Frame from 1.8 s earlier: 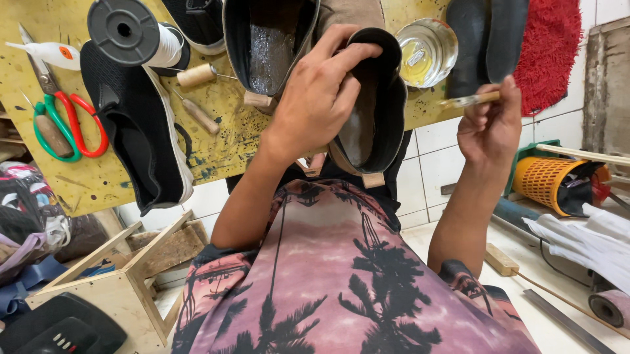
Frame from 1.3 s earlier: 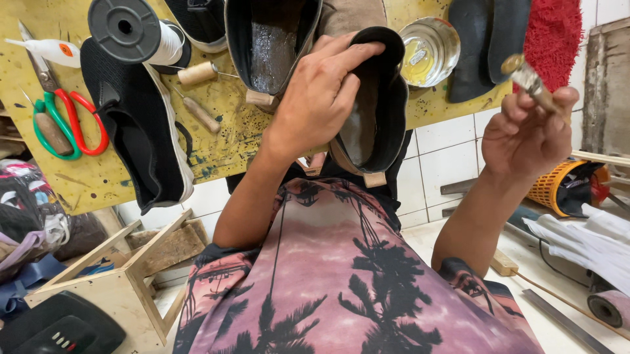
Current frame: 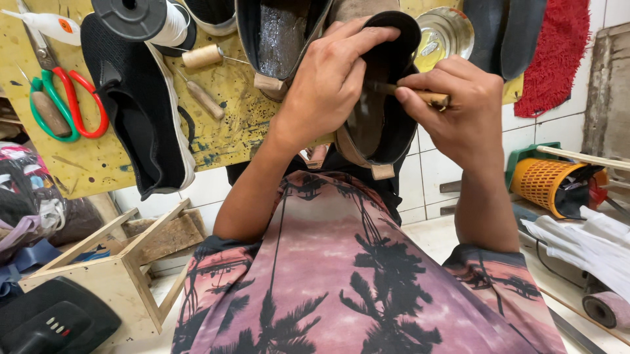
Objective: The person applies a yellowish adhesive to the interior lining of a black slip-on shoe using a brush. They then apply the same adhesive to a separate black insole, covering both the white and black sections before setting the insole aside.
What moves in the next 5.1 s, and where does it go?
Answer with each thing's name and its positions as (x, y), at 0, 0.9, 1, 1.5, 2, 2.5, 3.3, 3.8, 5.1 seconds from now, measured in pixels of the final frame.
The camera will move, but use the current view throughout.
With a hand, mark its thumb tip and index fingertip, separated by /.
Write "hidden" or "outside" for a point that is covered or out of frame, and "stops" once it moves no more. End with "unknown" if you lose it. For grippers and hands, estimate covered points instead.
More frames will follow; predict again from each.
wooden-handled glue brush: (408, 93) (407, 92) (416, 124) (417, 114) (411, 85) (417, 105) (412, 107) (408, 79) (412, 85)
right hand: (399, 84)/(405, 86) (402, 90)/(407, 95) (402, 110)/(406, 115) (397, 115)/(403, 114) (411, 80)/(414, 82) (401, 102)/(403, 101) (410, 97)/(412, 102) (399, 73)/(403, 77) (408, 79)/(419, 87)

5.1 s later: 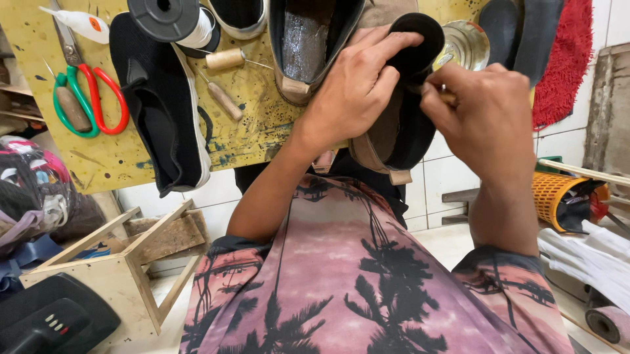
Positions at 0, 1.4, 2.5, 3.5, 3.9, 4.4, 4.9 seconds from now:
brown suede boot with black lining: (396, 88) (399, 85) (398, 88) (401, 87) (399, 89) (407, 96) (407, 100)
wooden-handled glue brush: (433, 93) (433, 103) (571, 93) (549, 78) (619, 90) (428, 147) (415, 159)
left hand: (388, 68)/(420, 38) (380, 86)/(424, 39) (360, 108)/(417, 82) (364, 91)/(419, 64) (364, 93)/(418, 69) (374, 98)/(429, 84) (376, 100)/(429, 97)
right hand: (430, 87)/(439, 96) (423, 118)/(421, 116) (629, 118)/(590, 128) (590, 46)/(560, 77) outside/(626, 77) (427, 144)/(430, 143) (411, 170)/(410, 155)

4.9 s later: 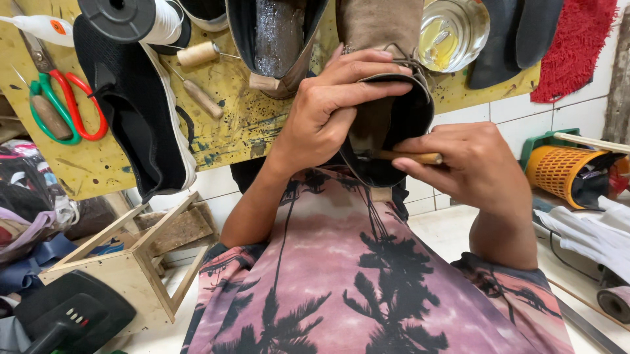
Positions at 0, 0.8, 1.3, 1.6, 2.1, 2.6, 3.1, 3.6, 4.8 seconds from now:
wooden-handled glue brush: (399, 155) (405, 152) (416, 132) (405, 141) (400, 153) (427, 119) (405, 150) (429, 108) (503, 65)
left hand: (352, 94)/(407, 89) (361, 100)/(413, 98) (354, 103)/(409, 93) (350, 108)/(409, 93) (353, 107)/(410, 93) (350, 98)/(409, 82) (352, 96)/(405, 73) (348, 87)/(400, 57) (368, 77)/(406, 43)
right hand: (394, 167)/(393, 151) (403, 162)/(403, 150) (411, 135)/(403, 127) (402, 145)/(401, 142) (401, 159)/(400, 151) (410, 118)/(425, 115) (388, 154)/(396, 148) (412, 103)/(421, 98) (531, 48)/(510, 57)

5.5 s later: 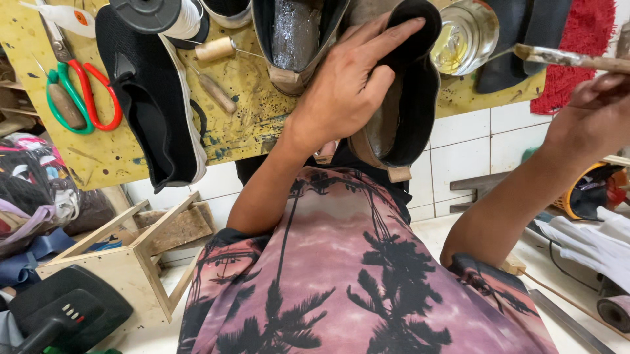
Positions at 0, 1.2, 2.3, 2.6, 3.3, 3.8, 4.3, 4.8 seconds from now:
brown suede boot with black lining: (396, 84) (394, 83) (394, 82) (393, 83) (394, 65) outside outside outside
wooden-handled glue brush: (581, 60) (432, 104) (433, 118) (438, 94) (602, 144) (565, 85) (599, 103) (512, 122)
black insole with white patch underneath: (546, 28) (546, 28) (546, 28) (546, 28) (546, 28) (546, 28) (590, 25) (436, 108)
left hand: (381, 65)/(420, 18) (382, 66)/(421, 20) (381, 68)/(420, 21) (379, 68)/(420, 20) (416, 192)/(393, 127) (416, 55)/outside (424, 54)/outside (409, 102)/(428, 99)
right hand: outside/(615, 81) (422, 99)/(427, 101) (415, 113)/(425, 119) (426, 85)/(429, 86) outside (548, 73)/(565, 61) (613, 65)/(606, 61) (488, 97)/(508, 68)

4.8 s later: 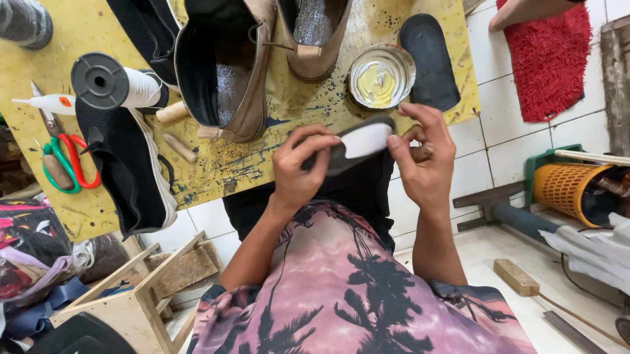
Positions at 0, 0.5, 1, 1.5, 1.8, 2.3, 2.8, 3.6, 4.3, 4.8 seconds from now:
wooden-handled glue brush: (421, 152) (457, 112) (410, 104) (439, 87) (459, 103) (403, 130) (366, 129) (334, 137) (345, 139) (352, 113)
black insole with white patch underneath: (349, 148) (316, 133) (319, 130) (315, 132) (312, 133) (309, 133) stops
left hand: (330, 143)/(341, 140) (290, 136)/(307, 128) (324, 145)/(325, 124) (314, 156)/(309, 137) (303, 173)/(301, 154) (307, 177)/(300, 152) (308, 177)/(302, 140) (303, 173)/(296, 146) (299, 175)/(294, 152) (301, 176)/(296, 152)
right hand: (397, 132)/(406, 107) (504, 129)/(470, 99) (409, 99)/(399, 98) (459, 69)/(441, 79) (490, 87)/(466, 102) (429, 125)/(409, 123) (363, 124)/(362, 120) (325, 133)/(324, 134) (336, 131)/(333, 133) (346, 108)/(343, 106)

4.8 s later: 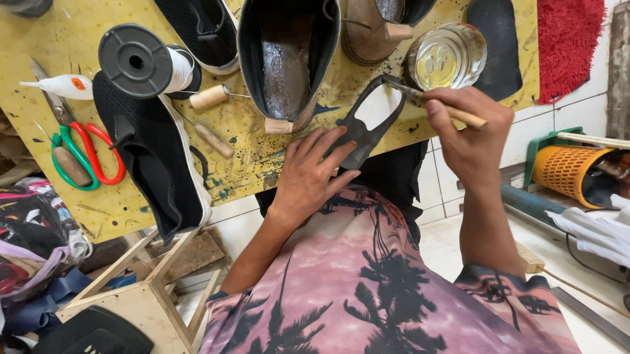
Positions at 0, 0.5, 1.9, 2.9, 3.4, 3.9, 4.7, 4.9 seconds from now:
wooden-handled glue brush: (435, 103) (417, 125) (444, 106) (511, 99) (542, 105) (482, 132) (452, 127) (442, 143)
right hand: (429, 98)/(423, 96) (404, 120)/(402, 119) (437, 98)/(431, 99) (519, 95)/(507, 88) (572, 94)/(546, 103) (499, 119)/(479, 124) (451, 121)/(444, 122) (441, 134)/(432, 139)

